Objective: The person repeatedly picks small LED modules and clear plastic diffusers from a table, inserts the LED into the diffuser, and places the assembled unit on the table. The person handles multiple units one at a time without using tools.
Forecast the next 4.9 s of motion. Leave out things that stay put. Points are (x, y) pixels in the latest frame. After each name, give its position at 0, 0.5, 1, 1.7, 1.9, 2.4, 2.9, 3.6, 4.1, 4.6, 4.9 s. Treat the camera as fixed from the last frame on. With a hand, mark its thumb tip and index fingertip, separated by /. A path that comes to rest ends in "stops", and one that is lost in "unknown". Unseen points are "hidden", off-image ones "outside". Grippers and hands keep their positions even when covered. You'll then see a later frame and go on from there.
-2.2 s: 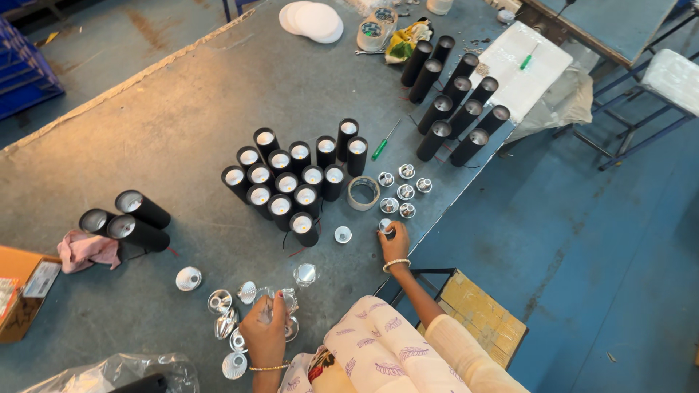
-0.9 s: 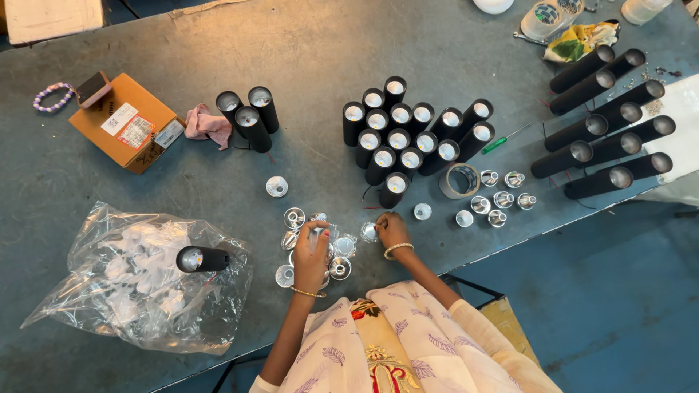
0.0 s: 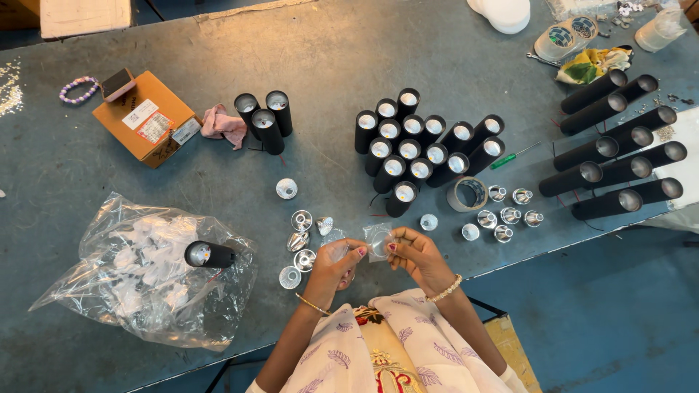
clear round plastic diffuser: (378, 241) (381, 243) (378, 245) (370, 248) (371, 254) (396, 251) (372, 260) (375, 268) (361, 270) (392, 258) (435, 219)
thin clear plastic film: (377, 240) (379, 241) (375, 243) (364, 247) (359, 254) (329, 262) (215, 313) (130, 315) hidden hidden hidden
left hand: (362, 251)/(367, 253) (367, 256)/(370, 253) (365, 255)/(368, 256) (362, 253)/(364, 255) (350, 252)/(352, 249) (330, 236)/(337, 247) (213, 301)/(230, 303) (131, 302)/(133, 303) (145, 302)/(143, 307) (225, 310)/(215, 328) (302, 256)/(306, 256)
right hand: (396, 246)/(389, 240) (396, 247)/(391, 240) (392, 249)/(388, 239) (386, 250)/(378, 248) (391, 248)/(382, 250) (419, 248)/(410, 249) (399, 250)/(393, 253) (403, 257)/(397, 258) (388, 257)/(383, 260) (415, 256)/(411, 257) (441, 229)/(444, 226)

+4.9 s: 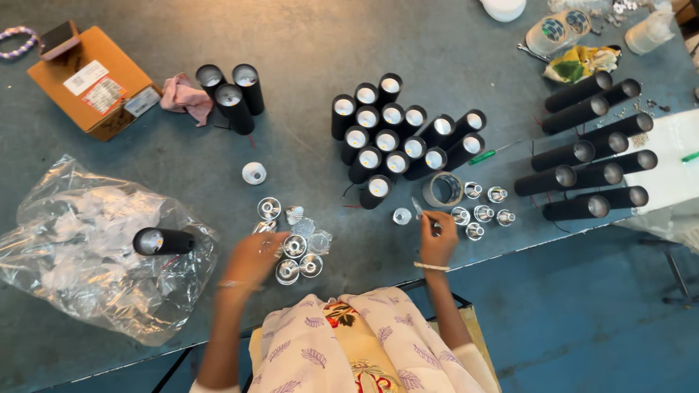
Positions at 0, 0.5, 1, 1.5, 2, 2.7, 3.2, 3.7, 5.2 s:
clear round plastic diffuser: (418, 210) (401, 211) (401, 214) (403, 213) (396, 224) (350, 264) (340, 281) (321, 276) (311, 271)
left hand: (277, 242)/(282, 241) (388, 219)/(389, 205) (391, 217)/(392, 210) (400, 219)/(398, 208) (396, 223)/(392, 216) (345, 264)/(350, 246) (332, 283)/(341, 265) (314, 276)/(321, 257) (303, 275)/(306, 260)
right hand: (423, 218)/(426, 215) (404, 223)/(408, 215) (409, 217)/(411, 212) (408, 218)/(412, 209) (407, 228)/(404, 221) (364, 268)/(350, 252) (344, 280)/(334, 268) (333, 270)/(319, 259) (315, 276)/(308, 260)

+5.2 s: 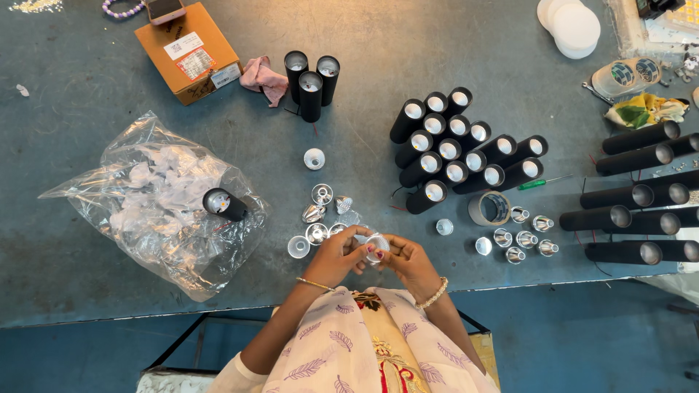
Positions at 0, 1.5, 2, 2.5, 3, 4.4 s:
clear round plastic diffuser: (376, 248) (379, 272) (382, 253) (379, 248) (384, 252) (487, 243)
left hand: (370, 248)/(372, 237) (372, 263)/(381, 257) (375, 251)/(379, 240) (371, 249)/(382, 236) (380, 247)/(382, 236) (346, 209)/(351, 217)
right hand: (381, 253)/(372, 239) (379, 269)/(368, 259) (387, 254)/(377, 241) (385, 255)/(376, 237) (396, 251)/(377, 243) (478, 247)/(498, 237)

